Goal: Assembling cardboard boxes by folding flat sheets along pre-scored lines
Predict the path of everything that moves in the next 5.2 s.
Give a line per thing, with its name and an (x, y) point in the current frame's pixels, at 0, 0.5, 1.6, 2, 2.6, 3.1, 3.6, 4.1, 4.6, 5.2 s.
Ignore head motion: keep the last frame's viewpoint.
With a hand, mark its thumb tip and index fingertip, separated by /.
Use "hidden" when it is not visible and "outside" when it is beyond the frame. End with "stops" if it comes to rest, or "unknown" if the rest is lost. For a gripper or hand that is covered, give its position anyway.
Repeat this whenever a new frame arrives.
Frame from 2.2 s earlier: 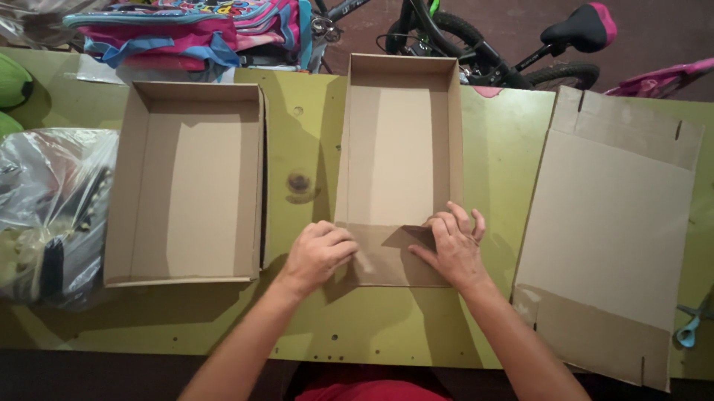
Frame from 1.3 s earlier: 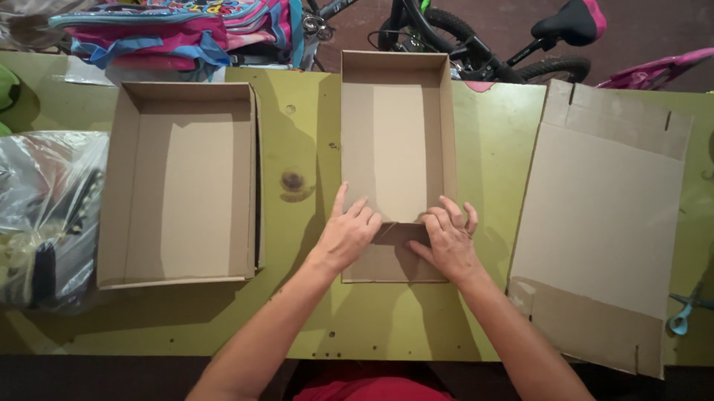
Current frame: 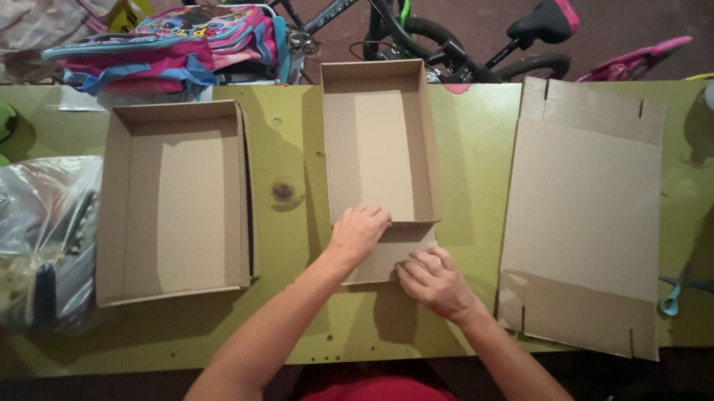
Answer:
open cardboard tray box: (380, 159) (377, 158) (371, 151) (372, 151) (373, 156) (372, 154) (373, 148) (368, 147) (369, 146) (380, 146)
left hand: (390, 225)/(384, 222) (387, 224)/(385, 223) (373, 235)/(372, 218) (374, 230)/(370, 211) (370, 236)/(371, 234) (364, 234)/(365, 232) (365, 224)/(364, 224) (341, 209)/(344, 212) (347, 212)/(349, 217) (352, 211)/(356, 212)
right hand: (401, 278)/(396, 271) (400, 246)/(394, 235) (386, 220)/(388, 211) (377, 206)/(390, 211) (386, 237)/(382, 224) (394, 227)/(390, 224) (395, 221)/(391, 216) (413, 211)/(409, 215) (416, 211)/(413, 215) (423, 214)/(419, 216)

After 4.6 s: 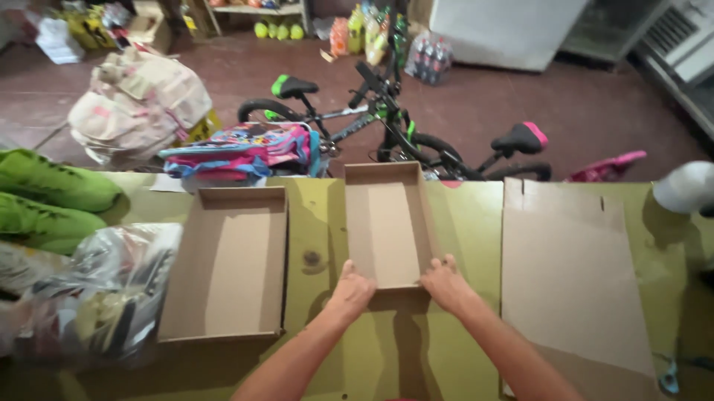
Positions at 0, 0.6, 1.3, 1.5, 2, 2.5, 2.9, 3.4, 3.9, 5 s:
open cardboard tray box: (387, 226) (397, 226) (407, 247) (407, 249) (406, 243) (405, 241) (405, 241) (274, 208) (229, 272) (227, 265)
slotted cardboard sheet: (571, 284) (571, 284) (571, 284) (571, 284) (571, 284) (571, 284) (571, 284) (571, 284) (571, 284) (583, 317)
left hand: (366, 283)/(368, 289) (373, 279)/(375, 281) (364, 306)/(367, 310) (365, 306)/(367, 311) (372, 303)/(375, 305) (386, 314)/(388, 310) (388, 305)/(389, 306) (239, 311)/(251, 304) (190, 360)/(206, 339) outside/(472, 372)
right hand: (429, 284)/(426, 288) (435, 287)/(432, 289) (441, 325)/(436, 326) (436, 325)/(432, 327) (420, 314)/(418, 313) (412, 315)/(412, 312) (418, 320)/(410, 305) (463, 352)/(484, 333) (467, 352)/(487, 330) outside

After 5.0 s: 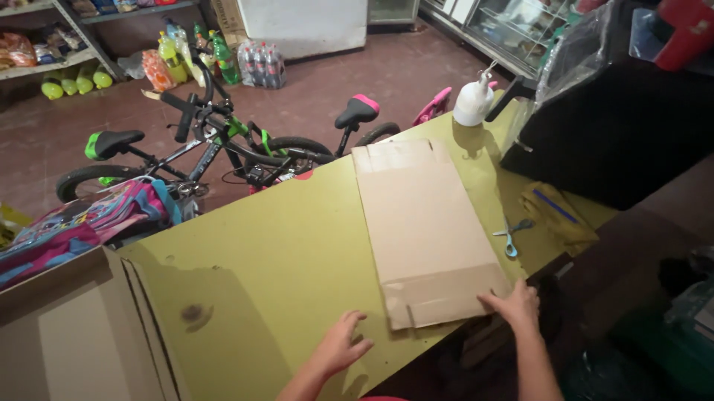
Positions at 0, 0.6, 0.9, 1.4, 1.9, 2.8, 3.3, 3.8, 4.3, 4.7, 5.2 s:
slotted cardboard sheet: (426, 229) (393, 230) (394, 229) (414, 240) (400, 242) (325, 224) (327, 227) (317, 236) (278, 232) (275, 235) (282, 245)
slotted cardboard sheet: hidden hidden hidden hidden hidden hidden hidden (287, 263) (339, 245) (385, 257) (316, 296)
left hand: (372, 341)/(366, 316) (351, 324)/(341, 305) (355, 325)/(337, 305) (379, 344)/(364, 323) (371, 335)/(351, 310) (327, 273)/(331, 249) (314, 266)/(321, 247) (306, 266)/(313, 247) (257, 254)/(265, 240) (257, 266)/(267, 252) (280, 266)/(289, 253)
right hand: (478, 295)/(517, 279) (437, 299)/(471, 291) (442, 297)/(467, 290) (425, 292)/(444, 279) (461, 290)/(474, 285) (330, 289)/(338, 240) (332, 271)/(324, 242) (333, 266)/(326, 245) (371, 283)/(382, 256) (467, 275)/(449, 256) (324, 283)/(304, 259)

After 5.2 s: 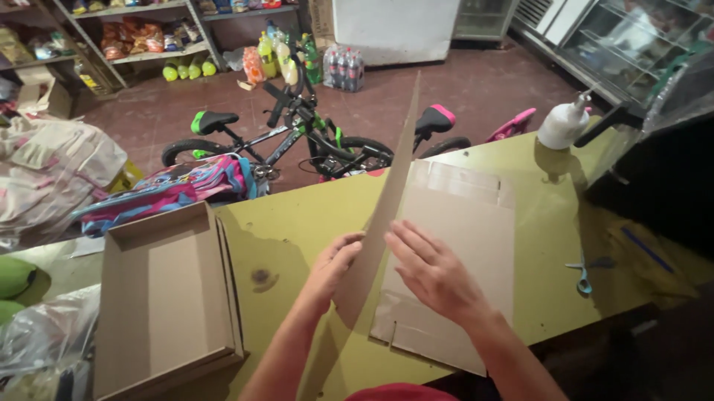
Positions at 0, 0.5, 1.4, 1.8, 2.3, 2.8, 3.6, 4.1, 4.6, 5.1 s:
slotted cardboard sheet: (377, 217) (382, 213) (342, 214) (319, 181) (303, 178) (316, 180) (341, 241) stops
slotted cardboard sheet: hidden (389, 207) (435, 227) (446, 249) (468, 227) (482, 216) stops
left hand: (356, 244)/(363, 236) (357, 245)/(365, 236) (291, 247)/(295, 231) (267, 249)/(275, 224) (252, 269)/(258, 242) (268, 283)/(274, 250) (409, 343)/(405, 313) (313, 330)/(283, 320) (306, 334)/(294, 311) (309, 333)/(302, 321)
right hand: (396, 267)/(384, 240) (385, 248)/(366, 231) (468, 272)/(468, 260) (498, 305)/(504, 280) (491, 294)/(504, 277) (423, 332)/(435, 292) (451, 341)/(447, 305) (391, 315)/(408, 280) (386, 354)/(366, 311) (387, 319)/(361, 309)

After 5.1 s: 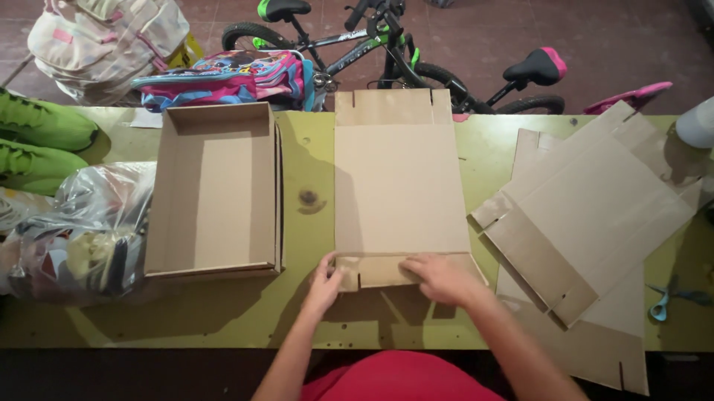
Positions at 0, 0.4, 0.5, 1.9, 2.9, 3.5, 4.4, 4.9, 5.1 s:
slotted cardboard sheet: (399, 192) (397, 180) (396, 180) (384, 194) (467, 197) (432, 222) (421, 203) stops
left hand: (345, 270)/(339, 255) (328, 255)/(334, 256) (333, 256)/(337, 257) (360, 266)/(352, 277) (316, 173)/(334, 180) (385, 290)/(384, 267) (393, 261)/(384, 237) (386, 257)/(379, 230) (386, 269)/(382, 249)
right hand: (428, 283)/(403, 263) (416, 251)/(401, 249) (415, 249)/(402, 247) (389, 285)/(382, 279) (492, 273)/(471, 259) (425, 280)/(415, 271) (408, 260)/(404, 233) unknown

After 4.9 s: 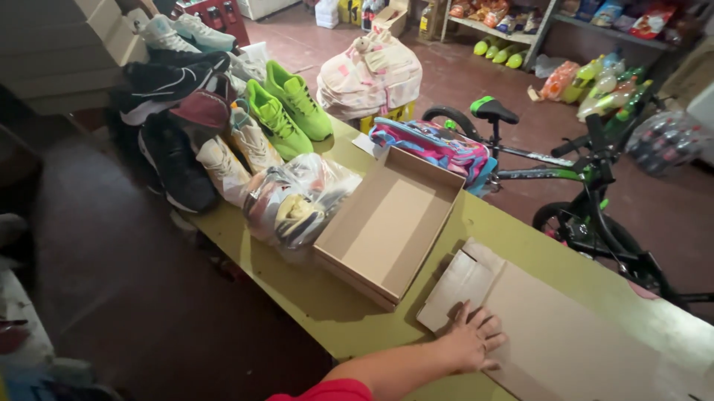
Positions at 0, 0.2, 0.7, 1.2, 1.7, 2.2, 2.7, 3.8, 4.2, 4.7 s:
slotted cardboard sheet: (563, 340) (567, 340) (616, 351) (555, 250) outside (560, 383) (557, 353) (582, 380) (580, 360) (595, 362)
left hand: (501, 367)/(505, 336) (493, 378)/(499, 357) (553, 382)/(522, 311) (518, 312)/(525, 306) (585, 305)/(586, 307) (566, 341)/(591, 318) (476, 376)/(480, 374) (438, 317)/(469, 311) (483, 364)/(512, 366) (489, 382)/(490, 385)

